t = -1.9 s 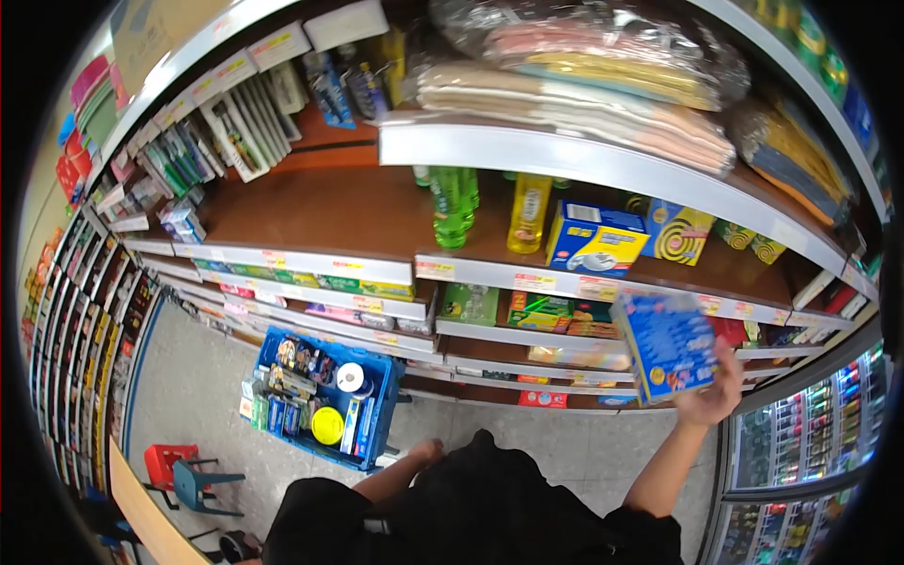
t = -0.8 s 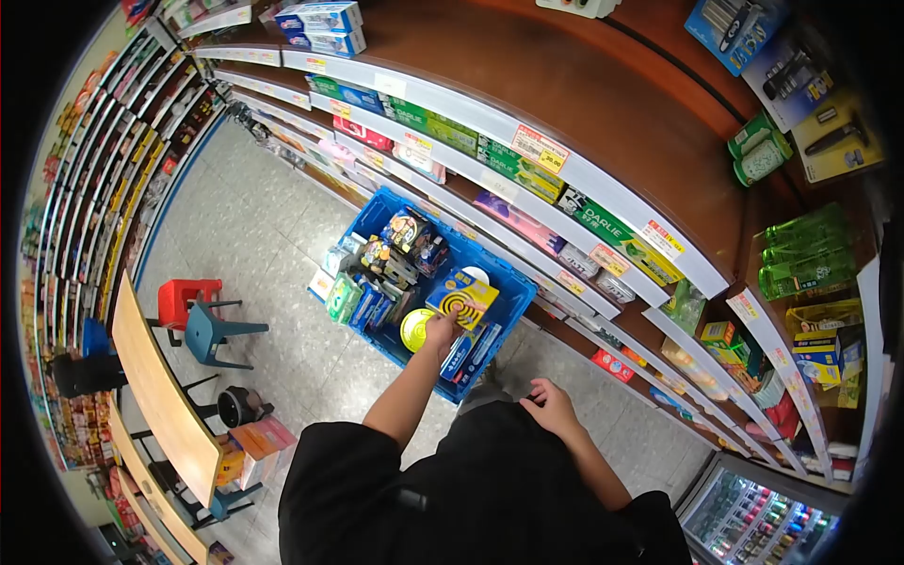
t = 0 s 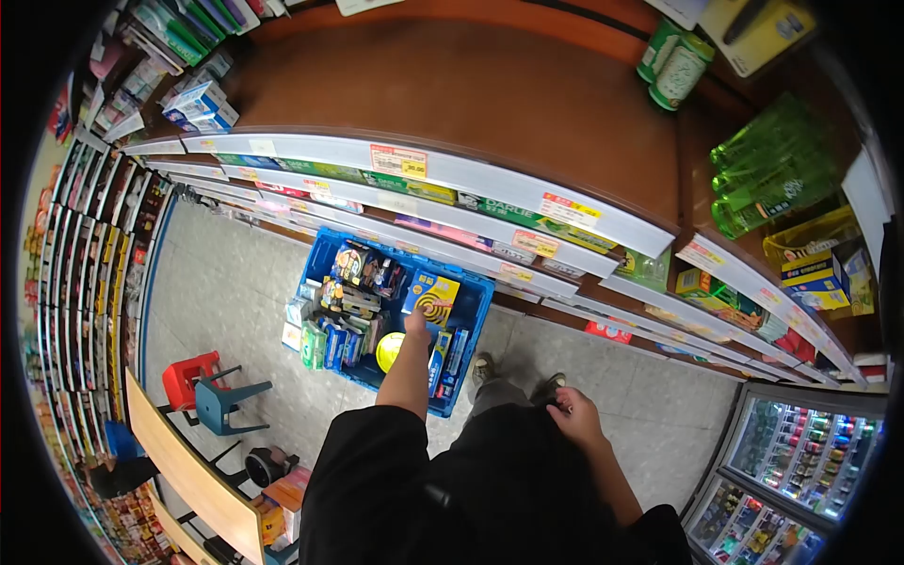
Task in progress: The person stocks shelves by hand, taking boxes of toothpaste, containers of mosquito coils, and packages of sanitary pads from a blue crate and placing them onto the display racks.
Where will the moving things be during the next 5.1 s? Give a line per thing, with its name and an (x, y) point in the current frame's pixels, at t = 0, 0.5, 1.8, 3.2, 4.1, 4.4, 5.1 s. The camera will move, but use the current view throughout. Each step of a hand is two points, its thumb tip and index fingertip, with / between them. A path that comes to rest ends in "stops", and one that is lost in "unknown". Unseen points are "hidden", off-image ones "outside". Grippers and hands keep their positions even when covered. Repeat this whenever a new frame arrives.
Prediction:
blue and yellow mosquito coil box: (854, 292) (854, 292) (842, 287) (424, 301) (429, 295) stops
blue and yellow mosquito coil box: hidden hidden hidden hidden (849, 275) (849, 275) (853, 303)
left hand: (429, 306)/(425, 306) (432, 322)/(433, 321) (534, 403)/(526, 400) (424, 314)/(424, 310) (464, 315)/(464, 315) (531, 402)/(523, 396) (513, 412)/(509, 413)
right hand: (550, 409)/(560, 393) (633, 385)/(640, 372) (849, 299)/(870, 292) (517, 400)/(527, 379) (688, 369)/(691, 369) (816, 360)/(821, 360) (856, 315)/(870, 307)

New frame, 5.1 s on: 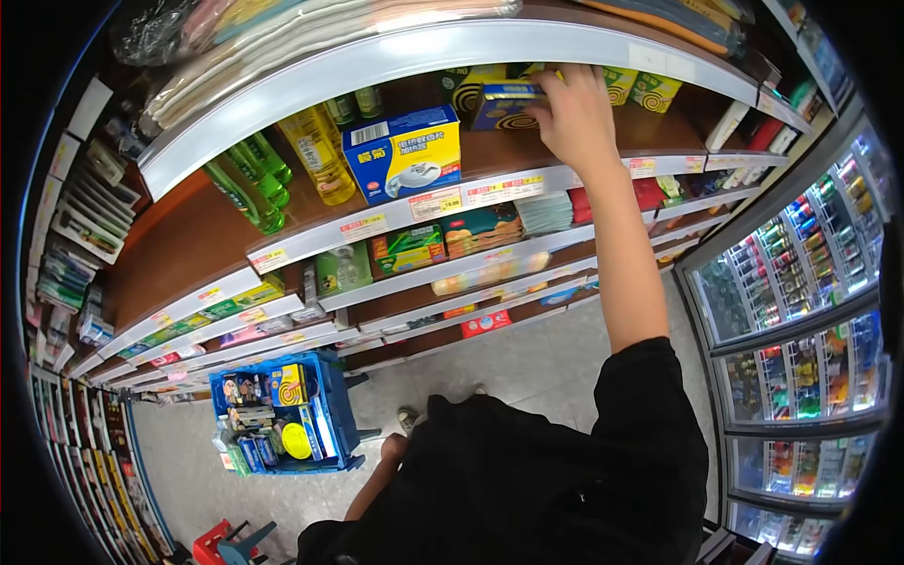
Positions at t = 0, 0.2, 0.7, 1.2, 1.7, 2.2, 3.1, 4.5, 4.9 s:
blue and yellow mosquito coil box: (511, 106) (559, 126) (355, 388) (260, 413) (285, 383) (276, 384) (276, 384) hidden hidden
thick blue and yellow electric mosquito repellent box: (404, 155) (404, 155) (404, 155) (404, 155) (404, 155) (404, 155) (404, 311) (285, 381) (277, 381)
left hand: (402, 441)/(402, 443) (397, 438)/(398, 437) (356, 408)/(358, 393) (266, 418)/(270, 417) (288, 388)/(296, 398) (271, 397)/(268, 400) (403, 406)/(401, 382) (288, 387)/(288, 390) (278, 389)/(276, 385)
right hand: (542, 107)/(538, 76) (601, 150)/(605, 128) (371, 385)/(377, 365) (326, 442)/(326, 423) (333, 435)/(335, 417) (366, 312)/(363, 300) (410, 316)/(420, 260) (354, 417)/(358, 405) (378, 394)/(385, 385)

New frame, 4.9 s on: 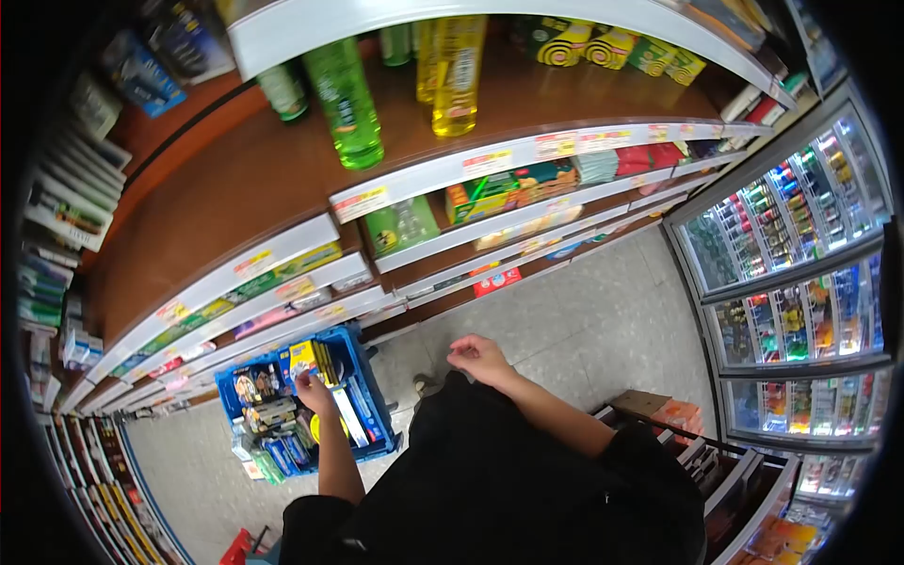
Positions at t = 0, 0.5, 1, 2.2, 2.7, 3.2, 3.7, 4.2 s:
flat red packet: hidden (638, 160) (633, 160) (547, 308) (309, 424) (327, 432) stops
left hand: (310, 376)/(306, 372) (442, 390)/(436, 390) (447, 404)/(444, 407) (433, 392)/(429, 389) (312, 431)/(312, 424) (333, 435)/(333, 438) (340, 394)/(339, 394) (471, 375)/(466, 376)
right hand: (450, 357)/(453, 347) (620, 210)/(614, 210) (631, 159)/(627, 163) (563, 325)/(558, 311) (366, 420)/(368, 413) (420, 402)/(424, 395) (484, 338)/(487, 335) (639, 206)/(635, 209)

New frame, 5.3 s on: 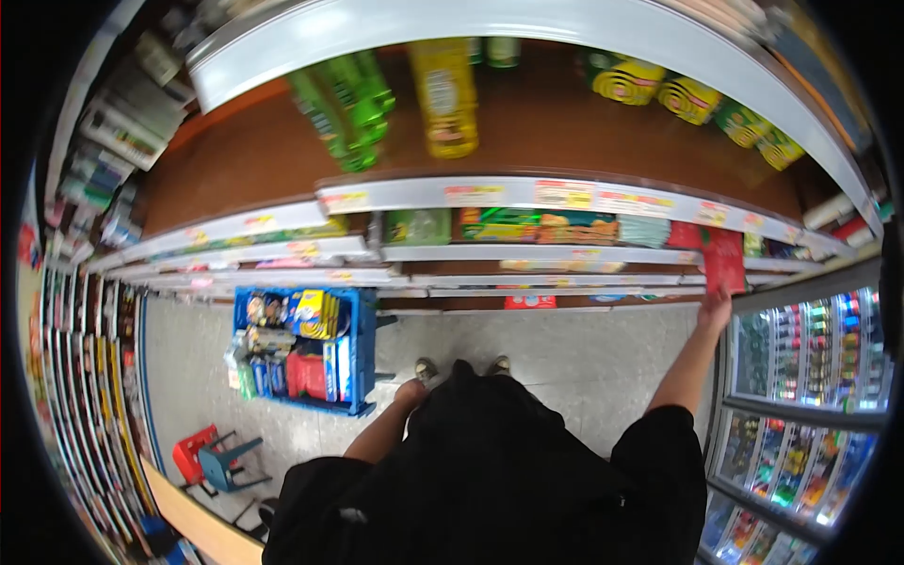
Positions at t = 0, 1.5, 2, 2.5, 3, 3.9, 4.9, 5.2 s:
flat red packet: (723, 263) (314, 378) (308, 375) (308, 375) (308, 375) (308, 375) hidden hidden
flat red packet: hidden hidden hidden (725, 240) (722, 239) (722, 259) (301, 363) (310, 378)
left hand: (430, 390)/(423, 390) (299, 385)/(286, 394) (319, 390)/(307, 385) (423, 387)/(419, 386) (437, 380)/(433, 378) (424, 390)/(420, 387) (290, 371)/(292, 365) (294, 383)/(293, 380)
right hand: (723, 286)/(721, 277) (355, 379)/(359, 371) (413, 369)/(418, 362) (581, 317)/(581, 318) (696, 229)/(701, 237) (736, 258)/(737, 262) (332, 370)/(334, 362) (346, 384)/(348, 377)

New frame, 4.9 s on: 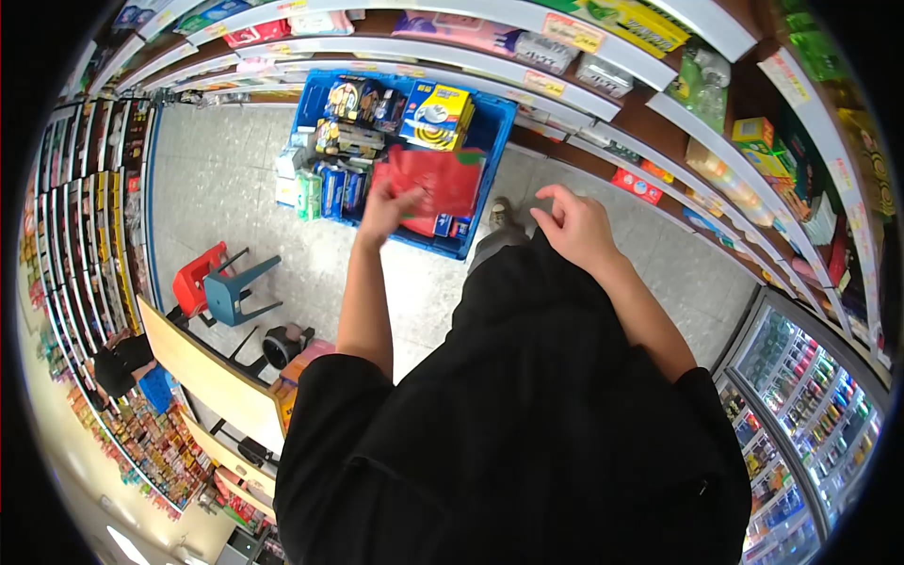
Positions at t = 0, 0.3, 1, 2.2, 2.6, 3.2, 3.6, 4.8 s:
flat red packet: (432, 182) (404, 200) (386, 198) (386, 198) (386, 198) (386, 198) (386, 198) hidden
flat red packet: hidden hidden (845, 271) (853, 291) (848, 330) (725, 272) (455, 213) (403, 205)
left hand: (421, 192)/(422, 183) (387, 204)/(382, 200) (482, 209)/(477, 203) (607, 256)/(601, 246) (761, 300)/(759, 289) (664, 246)/(665, 237) (435, 214)/(429, 204) (390, 226)/(397, 234)
right hand: (537, 214)/(544, 204) (536, 235)/(541, 226) (646, 252)/(652, 247) (854, 275)/(852, 282) (828, 343)/(822, 342) (664, 307)/(673, 298) (561, 307)/(566, 299) outside

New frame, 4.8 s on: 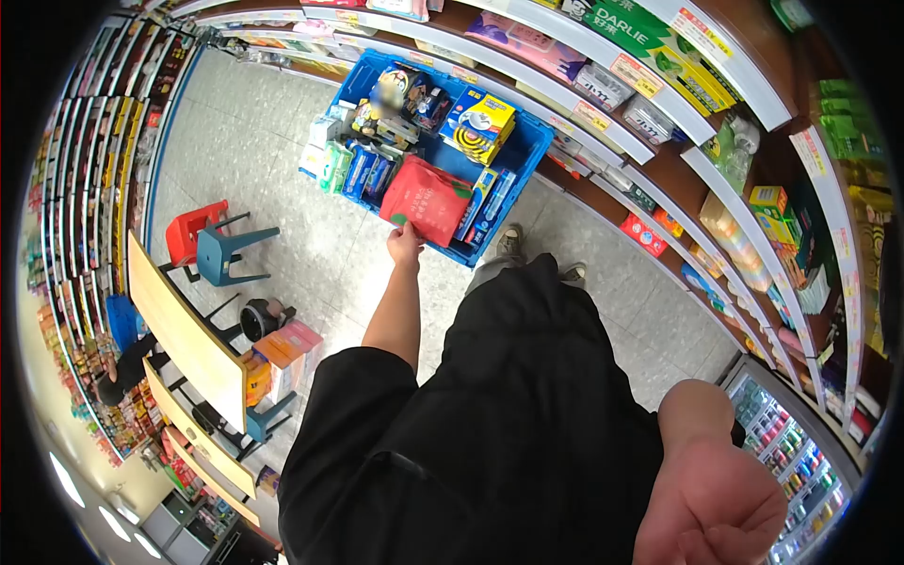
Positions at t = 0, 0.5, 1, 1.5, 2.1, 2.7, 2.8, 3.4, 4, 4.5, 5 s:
left hand: (408, 219)/(413, 228) (400, 222)/(409, 230) (477, 311)/(470, 309) (555, 287)/(547, 280) (537, 297)/(529, 290) (546, 296)/(539, 292) (543, 295)/(537, 291) (540, 299)/(532, 297) (541, 302)/(533, 299) (531, 306)/(526, 298) (525, 337)/(512, 335)

